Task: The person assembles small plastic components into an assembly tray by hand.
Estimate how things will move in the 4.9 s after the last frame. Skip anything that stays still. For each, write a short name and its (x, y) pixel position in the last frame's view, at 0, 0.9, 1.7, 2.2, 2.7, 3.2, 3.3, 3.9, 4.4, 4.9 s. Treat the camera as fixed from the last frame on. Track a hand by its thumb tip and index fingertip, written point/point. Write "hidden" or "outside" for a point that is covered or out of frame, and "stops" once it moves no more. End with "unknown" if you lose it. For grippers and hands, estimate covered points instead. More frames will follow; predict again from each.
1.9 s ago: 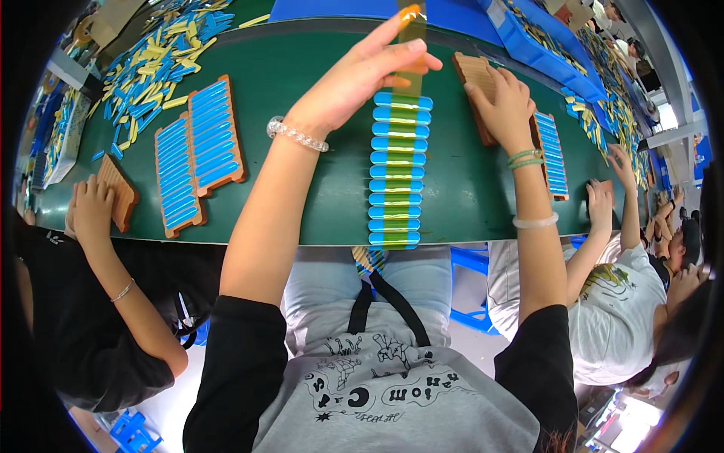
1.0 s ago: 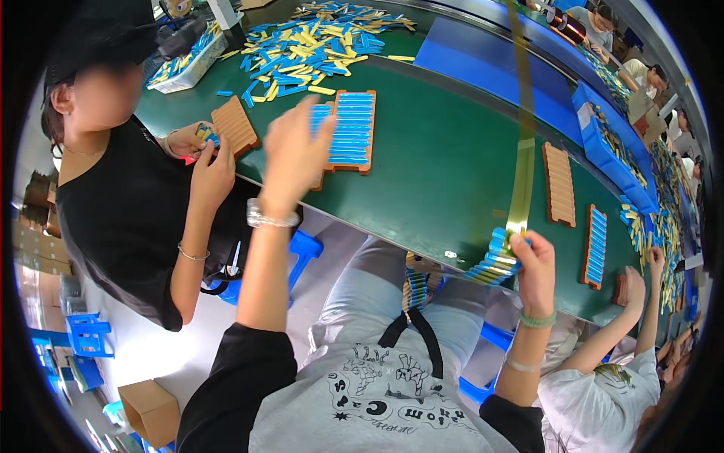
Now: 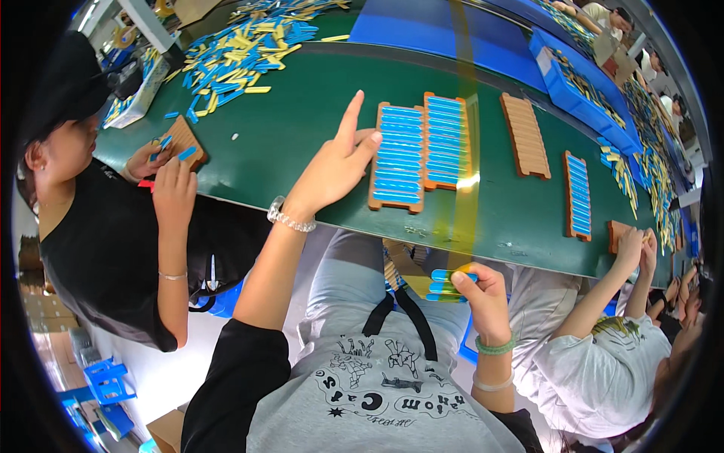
yellow tape strip with blue plastic pieces: (448, 285) (429, 284) (429, 247) (418, 250) (423, 247) (427, 240) (427, 239) (428, 232) (425, 187) (425, 180)
brown grooved assembly tray: (398, 156) (427, 167) stops
brown grooved assembly tray: (447, 142) (470, 148) (455, 139) stops
left hand: (377, 134)/(357, 96) (421, 146)/(429, 93) (426, 105)/(405, 34) (429, 104)/(403, 31) (429, 102)/(402, 31) (428, 99)/(399, 31) (428, 99)/(399, 31) (426, 100)/(398, 32) (426, 100)/(395, 41) (426, 101)/(398, 40)
right hand: (453, 276)/(448, 277) (433, 277)/(428, 277) (437, 248)/(456, 223) (424, 249)/(444, 214) (428, 244)/(447, 210) (434, 239)/(434, 217) (434, 239)/(434, 216) (430, 249)/(435, 222) (435, 229)/(434, 211) (442, 207)/(434, 197)

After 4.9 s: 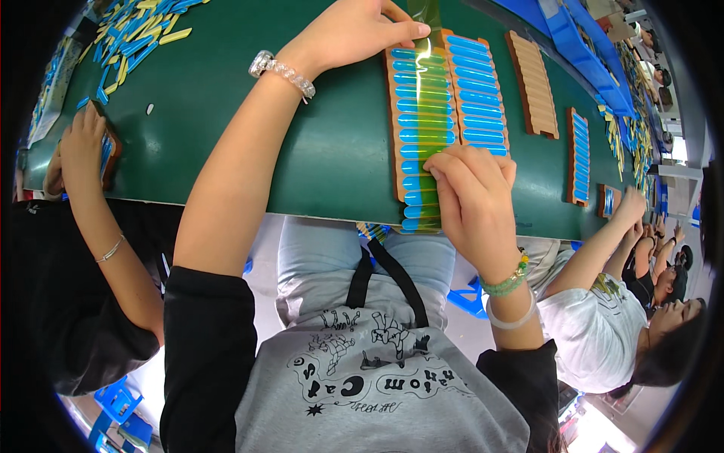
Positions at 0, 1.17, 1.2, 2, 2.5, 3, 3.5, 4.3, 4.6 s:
yellow tape strip with blue plastic pieces: (423, 142) (426, 146) (427, 146) (425, 135) (518, 186) (484, 258) (468, 255) (471, 251) (471, 247)
brown grooved assembly tray: (422, 121) (422, 121) (422, 121) (422, 121) (418, 152) (223, 102) (230, 101) stops
brown grooved assembly tray: (477, 96) (477, 96) (477, 96) (477, 96) (477, 96) (477, 96) (477, 96) (482, 129) (477, 161)
left hand: (424, 31)/outside (421, 40)/outside (421, 42)/outside outside (423, 144)/(436, 59) (248, 98)/(251, 14) (431, 146)/(461, 129) (455, 61)/(455, 41) (494, 61)/(470, 26)
right hand: (444, 176)/(436, 165) (427, 63)/(419, 63) (428, 61)/(419, 60) (435, 38)/(425, 45) (575, 107)/(550, 112) (497, 243)/(489, 248) (480, 240)/(469, 245) (484, 238)/(472, 238) (483, 233)/(469, 229)

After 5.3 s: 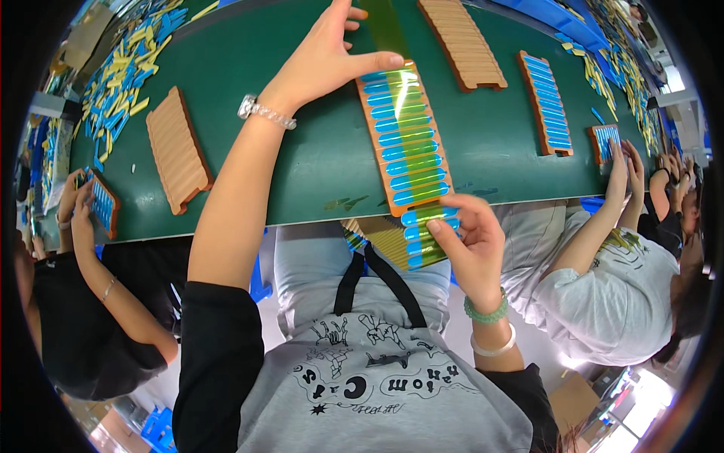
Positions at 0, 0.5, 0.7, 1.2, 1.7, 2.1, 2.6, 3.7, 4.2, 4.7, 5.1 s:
yellow tape strip with blue plastic pieces: (428, 232) (423, 225) (424, 224) (418, 196) (403, 144) (401, 141) (403, 141) (414, 143) (399, 129) (445, 133) (415, 254)
brown grooved assembly tray: (404, 137) (404, 137) (404, 137) (404, 137) (404, 137) (404, 137) (404, 137) (404, 137) (404, 137) (387, 153) (239, 126)
left hand: (397, 60)/outside (401, 62)/outside (400, 63)/outside (395, 60)/outside (398, 59)/outside (401, 61)/outside (404, 58)/outside (394, 75)/(376, 7) outside (413, 126)/(419, 83) (265, 86)/(270, 48)
right hand: (433, 223)/(437, 205) (427, 223)/(426, 195) (427, 222)/(425, 194) (431, 236)/(429, 203) (430, 205)/(428, 192) (428, 183)/(422, 173) (417, 142)/(415, 138) (423, 69)/(422, 66) (394, 36)/(386, 53) (466, 2)/(440, 19) (428, 228)/(416, 237)

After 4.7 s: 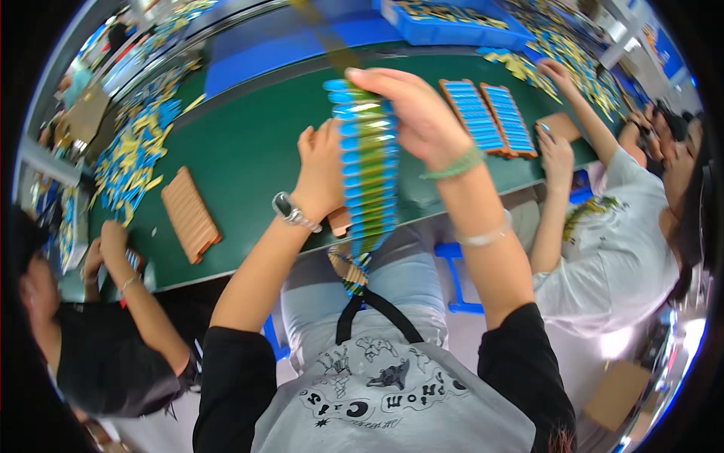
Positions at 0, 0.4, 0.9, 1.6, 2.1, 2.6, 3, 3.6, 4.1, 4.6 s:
yellow tape strip with blue plastic pieces: (366, 164) (378, 263) (392, 281) (419, 268) (415, 274) (404, 271) (409, 261) (409, 219) (405, 214) (392, 194)
brown grooved assembly tray: (342, 193) (236, 190) (229, 187) (229, 187) (229, 187) (229, 187) (229, 187) hidden hidden hidden
brown grooved assembly tray: (472, 116) (472, 116) (472, 116) (463, 142) (437, 152) (379, 161) stops
left hand: (365, 170)/(363, 136) (252, 160)/(252, 129) (391, 129)/(404, 89) (403, 139)/(423, 93) (374, 140)/(417, 96) (342, 122)/(370, 94) (333, 86)/(331, 61) (352, 106)/(296, 49) stops
right hand: (353, 72)/(344, 88) (381, 239)/(376, 250) (392, 269)/(390, 284) (419, 254)/(414, 267) (413, 258)/(410, 269) (405, 254)/(403, 262) (409, 242)/(407, 253) (410, 214)/(406, 199) (413, 215)/(405, 200) (414, 219)/(407, 200)

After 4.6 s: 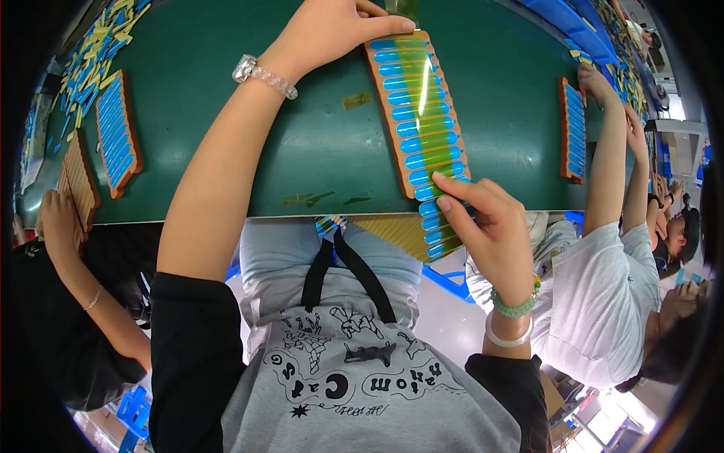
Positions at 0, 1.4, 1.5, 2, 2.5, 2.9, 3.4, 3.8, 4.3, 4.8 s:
yellow tape strip with blue plastic pieces: (430, 170) (424, 134) (424, 131) (427, 127) (334, 102) (349, 119) (357, 128) (373, 128) (370, 127) (377, 170)
brown grooved assembly tray: (417, 116) (417, 116) (417, 116) (417, 116) (405, 106) (506, 50) (537, 39) stops
brown grooved assembly tray: (572, 130) (572, 130) (572, 130) (572, 130) (572, 130) (572, 130) (569, 127) (524, 116) (331, 51) (354, 64)
left hand: (411, 27)/outside (416, 19)/outside (416, 14)/outside (413, 40)/outside outside outside outside outside outside outside
right hand: (443, 208)/(442, 179) (422, 82)/(421, 80) (417, 64)/(415, 63) (462, 51)/(458, 50) (387, 120)/(426, 59) (490, 30)/(525, 44) (550, 104)/(595, 102) (516, 121)/(547, 91) (407, 29)/(395, 26) (393, 123)/(380, 127)

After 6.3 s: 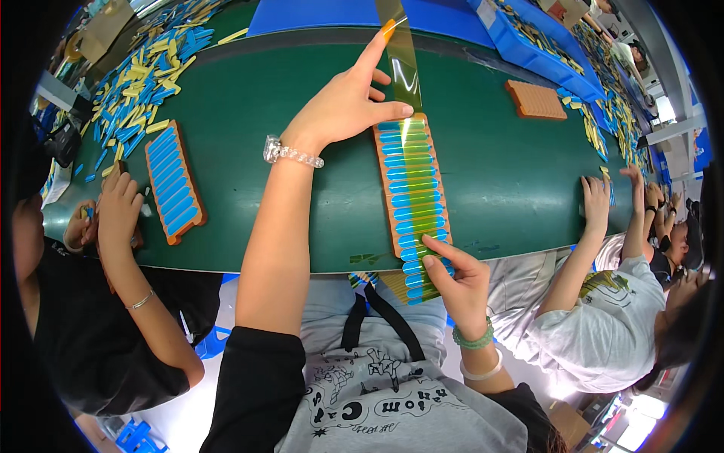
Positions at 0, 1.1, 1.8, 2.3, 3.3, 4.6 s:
yellow tape strip with blue plastic pieces: (420, 266) (425, 191) (419, 198) (413, 197) (387, 188) (396, 187)
brown grooved assembly tray: (412, 187) (412, 187) (412, 187) (412, 187) (412, 159) (563, 152)
left hand: (412, 113)/(385, 31) (421, 121)/(402, 38) (427, 93)/(392, 55) (405, 128)/(395, 53) (406, 99)/(391, 14) (418, 100)/(399, 23)
right hand: (424, 263)/(425, 237) (441, 227)/(437, 221) (412, 132)/(408, 129) (456, 138)/(453, 137) (388, 140)/(396, 98) (547, 154)/(573, 133)

